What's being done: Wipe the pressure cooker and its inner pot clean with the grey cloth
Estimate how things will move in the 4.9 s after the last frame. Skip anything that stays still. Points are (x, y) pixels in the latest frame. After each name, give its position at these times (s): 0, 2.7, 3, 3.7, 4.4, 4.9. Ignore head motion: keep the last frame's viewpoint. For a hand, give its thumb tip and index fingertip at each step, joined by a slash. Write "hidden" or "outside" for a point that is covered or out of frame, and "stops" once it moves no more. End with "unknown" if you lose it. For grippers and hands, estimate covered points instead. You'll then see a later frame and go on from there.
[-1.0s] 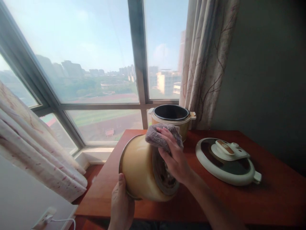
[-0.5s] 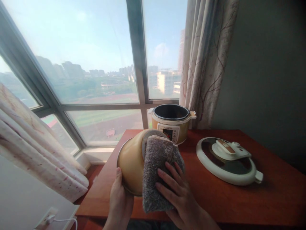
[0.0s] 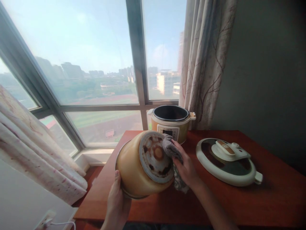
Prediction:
golden inner pot: (145, 164) (142, 165) (140, 164) (139, 165) (138, 164) (117, 161)
grey patterned cloth: (175, 160) (176, 167) (170, 187) (166, 176) (179, 187) (175, 186)
left hand: (121, 173)/(123, 163) (117, 168)/(123, 164) (117, 173)/(122, 164) (118, 171)/(123, 164) (113, 170)/(118, 161) (86, 173)/(94, 163)
right hand: (173, 156)/(171, 142) (177, 150)/(172, 149) (175, 175)/(169, 167) (162, 157)/(160, 143) (185, 166)/(181, 163) unknown

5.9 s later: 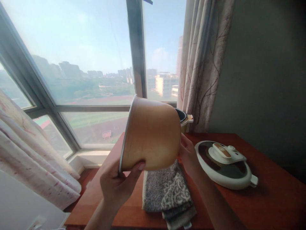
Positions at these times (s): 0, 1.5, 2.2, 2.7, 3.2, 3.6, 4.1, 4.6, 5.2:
golden inner pot: (152, 135) (171, 103) (169, 110) (169, 113) (168, 121) stops
gold and white pressure cooker body: (182, 123) (182, 123) (168, 130) (168, 136) (168, 140) stops
left hand: (141, 160)/(130, 174) (162, 95)/(161, 96) (153, 110)/(154, 107) (150, 114)/(151, 111) (149, 122)/(150, 122) (150, 123)/(150, 123) (150, 120)/(149, 118) (150, 117)/(151, 115) (143, 119)/(145, 118)
right hand: (173, 139)/(169, 135) (187, 100)/(188, 96) (185, 110)/(184, 108) (186, 114)/(186, 111) (185, 123)/(184, 122) (185, 124)/(185, 123) (184, 122)/(186, 122) (188, 118)/(186, 118) (208, 134)/(211, 132)

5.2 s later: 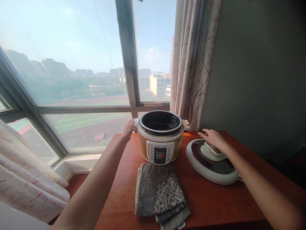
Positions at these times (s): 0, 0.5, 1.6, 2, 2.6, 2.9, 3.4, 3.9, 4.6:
white and brown pressure cooker lid: (214, 160) (214, 161) (167, 117) (158, 120) (160, 123) stops
right hand: (199, 133)/(202, 131) (205, 147)/(211, 144) (166, 104)/(169, 99) (154, 107)/(159, 105) (154, 112)/(159, 110) (154, 111)/(159, 109) (168, 105)/(168, 104) (183, 118)/(180, 118) (183, 115)/(182, 116)

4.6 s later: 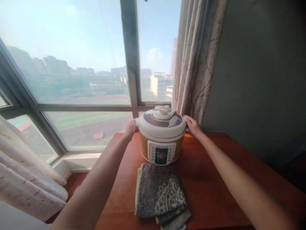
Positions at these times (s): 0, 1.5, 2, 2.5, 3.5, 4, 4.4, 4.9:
gold and white pressure cooker body: (161, 145) (193, 147) (210, 154) stops
white and brown pressure cooker lid: (162, 121) (195, 124) (212, 128) stops
left hand: (137, 120)/(140, 120) (167, 120)/(167, 125) (179, 124)/(180, 128) (179, 139)/(179, 141) (153, 187)/(156, 176) (147, 183)/(151, 175) stops

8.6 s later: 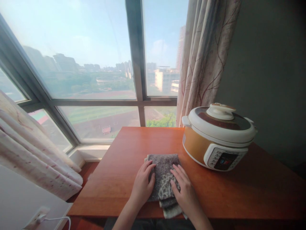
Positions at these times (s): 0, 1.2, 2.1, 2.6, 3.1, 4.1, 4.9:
right hand: (174, 181)/(169, 171) (174, 181)/(169, 171) (174, 180)/(170, 171) (174, 181)/(169, 171) (175, 181)/(170, 171) (175, 181)/(170, 172) (175, 182)/(171, 177)

